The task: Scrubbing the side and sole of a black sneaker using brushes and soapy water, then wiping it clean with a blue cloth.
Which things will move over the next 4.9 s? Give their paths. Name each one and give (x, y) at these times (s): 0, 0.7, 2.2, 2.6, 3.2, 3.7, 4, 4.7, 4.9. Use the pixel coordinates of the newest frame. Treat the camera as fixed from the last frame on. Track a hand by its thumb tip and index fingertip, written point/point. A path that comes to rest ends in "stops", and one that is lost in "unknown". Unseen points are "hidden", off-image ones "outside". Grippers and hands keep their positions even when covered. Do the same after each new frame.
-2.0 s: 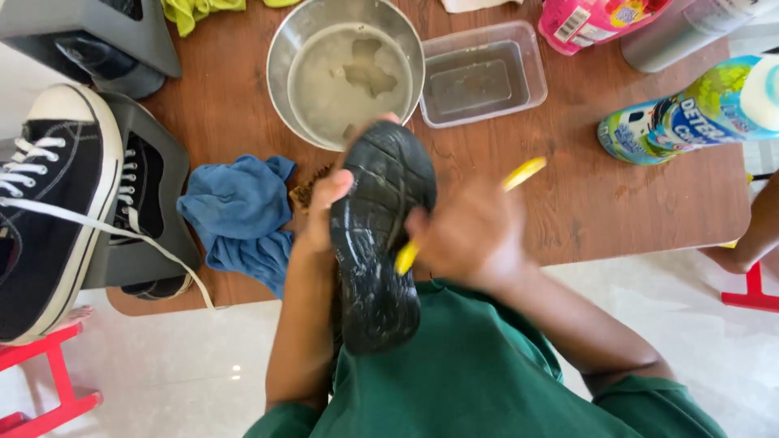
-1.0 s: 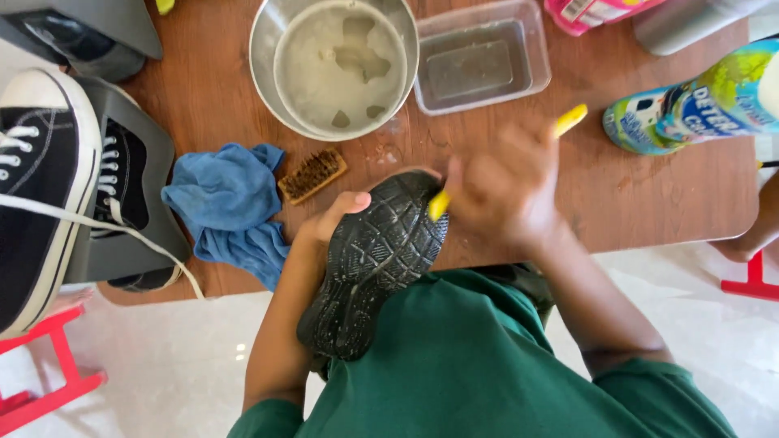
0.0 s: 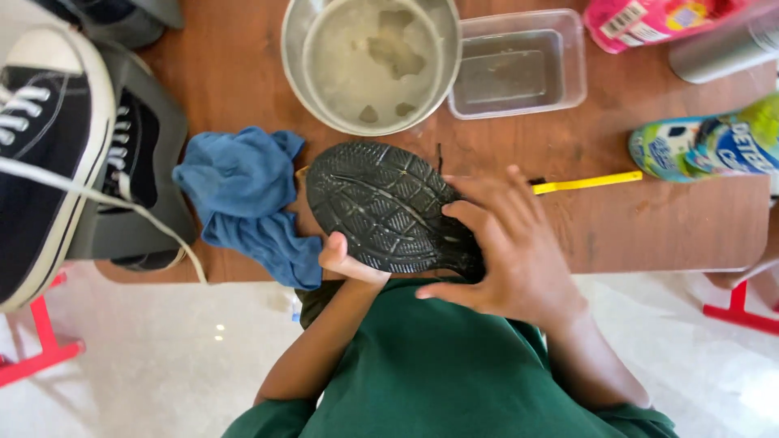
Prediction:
black sneaker with black sole: (414, 219) (395, 218) (440, 213) (440, 213) (443, 209) (438, 205) (409, 203) (429, 206) (403, 208)
blue cloth: (246, 197) (249, 193) (394, 254) (437, 250) (597, 234) (471, 223) (461, 222) (484, 205) (478, 196)
left hand: (376, 222)/(358, 155) (245, 211)/(241, 198) (384, 293)/(377, 286) (374, 307)/(391, 268) (422, 263)/(394, 173) (413, 251)/(391, 170) (411, 246)/(390, 169) (413, 255)/(390, 170) (404, 252)/(391, 172)
right hand: (418, 289)/(447, 207) (370, 280)/(369, 205) (509, 260)/(514, 254) (495, 274)/(461, 236) (563, 278)/(538, 214) (438, 276)/(475, 209) (406, 298)/(422, 238) (461, 250)/(477, 201) (423, 276)/(434, 219)

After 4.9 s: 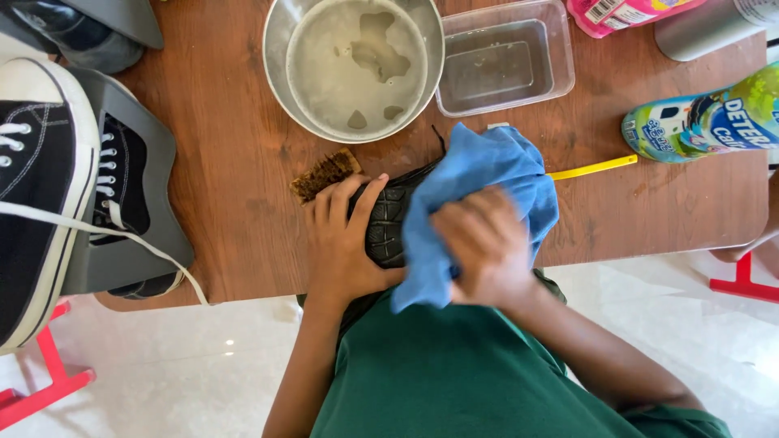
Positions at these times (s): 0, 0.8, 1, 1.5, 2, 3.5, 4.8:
black sneaker with black sole: (402, 213) (450, 199) (453, 200) (426, 210) (443, 200) (434, 210) (419, 204)
blue cloth: (477, 195) (604, 255) (594, 275) (486, 207) (535, 377) (379, 262) (414, 262)
left hand: (407, 256)/(386, 178) (419, 251)/(386, 178) (422, 259)/(387, 173) (420, 258)/(389, 178) (424, 253)/(383, 172) (391, 274)/(397, 240) (424, 264)/(431, 247)
right hand: (429, 280)/(434, 221) (731, 253)/(708, 258) (585, 224)/(568, 214) (476, 248)/(482, 240) (451, 290)/(456, 270) (443, 181)/(446, 179) (442, 172)/(448, 178)

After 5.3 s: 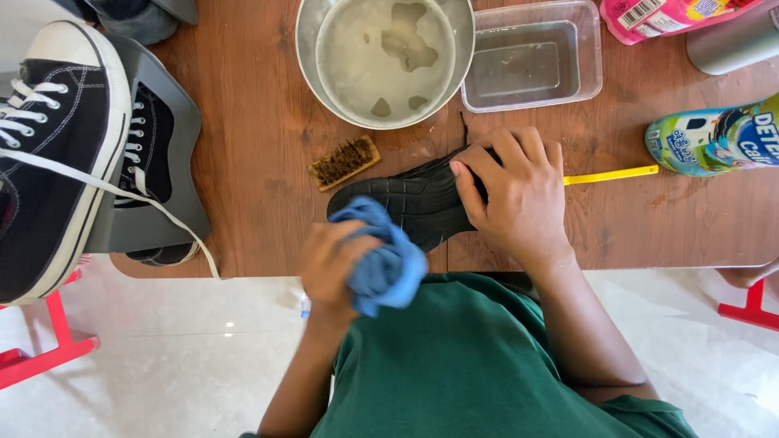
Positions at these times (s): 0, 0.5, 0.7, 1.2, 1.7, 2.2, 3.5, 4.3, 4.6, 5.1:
black sneaker with black sole: (432, 204) (432, 201) (430, 204) (431, 199) (420, 186) (437, 198) (437, 202) (433, 206) (432, 208) (458, 232)
blue cloth: (381, 258) (370, 223) (332, 232) (379, 229) (429, 245) (387, 234) (380, 220) (324, 221) (278, 208) (264, 221)
left hand: (382, 276)/(386, 237) (364, 203)/(351, 186) (324, 210)/(320, 210) (366, 218)/(354, 201) (423, 231)/(424, 215) (388, 222)/(378, 208) (377, 190)/(388, 175) (315, 187)/(314, 186) (282, 219)/(253, 172) (439, 245)/(424, 200)
right hand: (462, 157)/(467, 168) (456, 157)/(467, 165) (456, 156)/(467, 168) (455, 160)/(467, 170) (456, 160)/(470, 170) (460, 158)/(469, 170) (461, 159)/(470, 168) (446, 197)/(466, 170) (449, 245)/(456, 156) (476, 259)/(469, 197)

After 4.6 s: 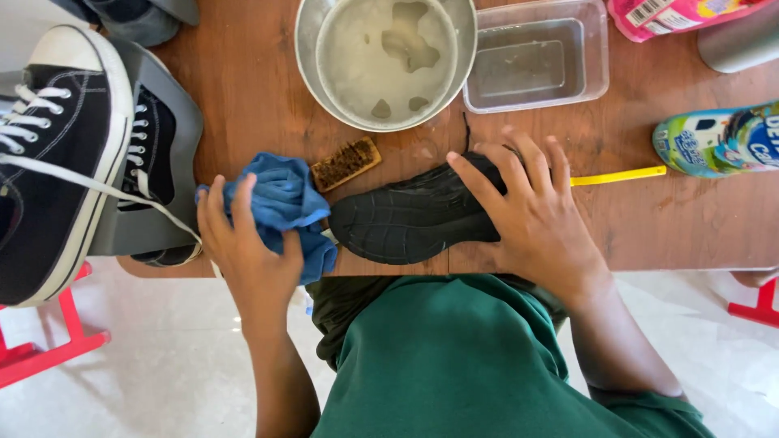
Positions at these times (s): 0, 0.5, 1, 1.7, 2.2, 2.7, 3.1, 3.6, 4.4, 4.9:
black sneaker with black sole: (432, 213) (457, 238) (482, 227) (475, 234) (473, 238) (475, 238) (551, 193) (555, 172) (543, 161) (543, 165)
yellow long-handled brush: (613, 176) (613, 176) (613, 176) (651, 230) (567, 220) (611, 228) (629, 99) (576, 76) (576, 58) (569, 73)
blue cloth: (280, 209) (266, 222) stops
left hand: (282, 223)/(254, 176) (438, 250)/(423, 204) (403, 233)/(447, 227) (448, 281)/(448, 236) (447, 289)/(430, 224) (430, 286)/(422, 220) (492, 249)/(496, 153) (510, 234)/(499, 131) (506, 202)/(501, 123) (505, 202)/(502, 129)
right hand: (449, 249)/(456, 160) (476, 265)/(468, 203) (610, 226)/(623, 195) (647, 224)/(649, 215) (577, 241)/(586, 225) (622, 260)/(630, 243) (657, 123)/(652, 105) (592, 71)/(594, 72) (596, 62)/(597, 56) (588, 73)/(595, 76)

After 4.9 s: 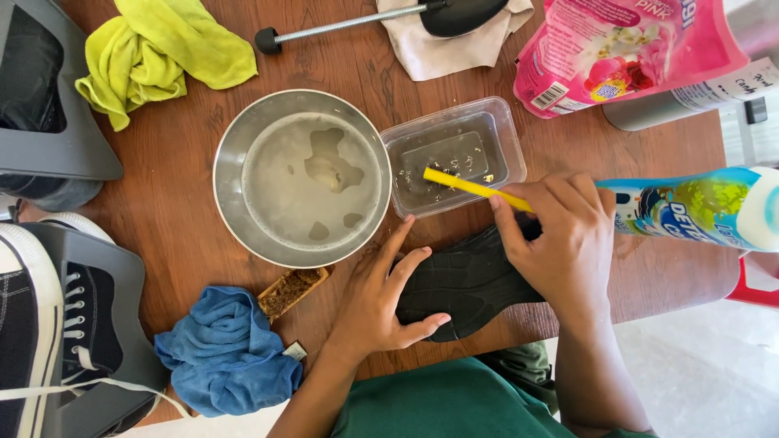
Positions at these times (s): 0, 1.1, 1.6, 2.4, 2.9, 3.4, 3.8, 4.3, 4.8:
black sneaker with black sole: (477, 277) (488, 276) (496, 283) (459, 356) (443, 352) (442, 318) (440, 316) (440, 317) (443, 322)
yellow long-handled brush: (482, 191) (526, 184) (622, 257) (517, 290) (447, 302) (470, 352) (447, 368) (460, 375) (483, 371)
left hand: (450, 316)/(432, 248) (447, 312)/(430, 251) (456, 325)/(438, 281) outside/(394, 410) (426, 393)/(382, 312) (423, 369)/(368, 288) (409, 356)/(369, 279) (413, 353)/(372, 287) (419, 360)/(370, 289)
right hand: (499, 192)/(505, 195) (560, 201)/(564, 215) (587, 285)/(599, 296) (488, 344)/(533, 340) (459, 339)/(493, 314) (507, 359)/(479, 349) (476, 367)/(455, 354) (479, 384)/(464, 373) (483, 383)/(471, 367)

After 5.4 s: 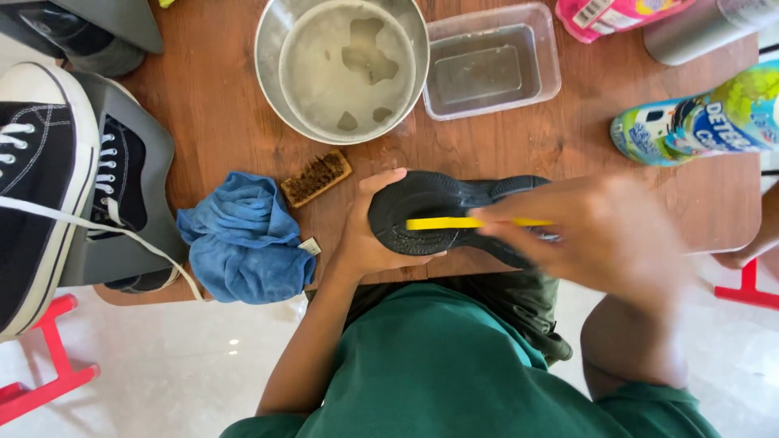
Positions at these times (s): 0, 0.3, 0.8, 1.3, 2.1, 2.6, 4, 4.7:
yellow long-handled brush: (481, 223) (461, 222) (479, 203) (471, 213) (484, 211) (484, 203) (442, 185) (389, 232)
left hand: (437, 254)/(398, 171) (438, 255)/(401, 171) (439, 254)/(403, 166) (441, 269)/(408, 171) (462, 265)/(440, 172) (459, 267)/(438, 167) (443, 267)/(398, 176) (446, 268)/(400, 191)
right hand: (487, 227)/(486, 218) (477, 226)/(466, 220) (481, 220)/(472, 212) (494, 211)/(486, 205) (514, 175)/(530, 206) (515, 164)/(526, 200) (462, 133)/(477, 170) (392, 169)/(411, 199)

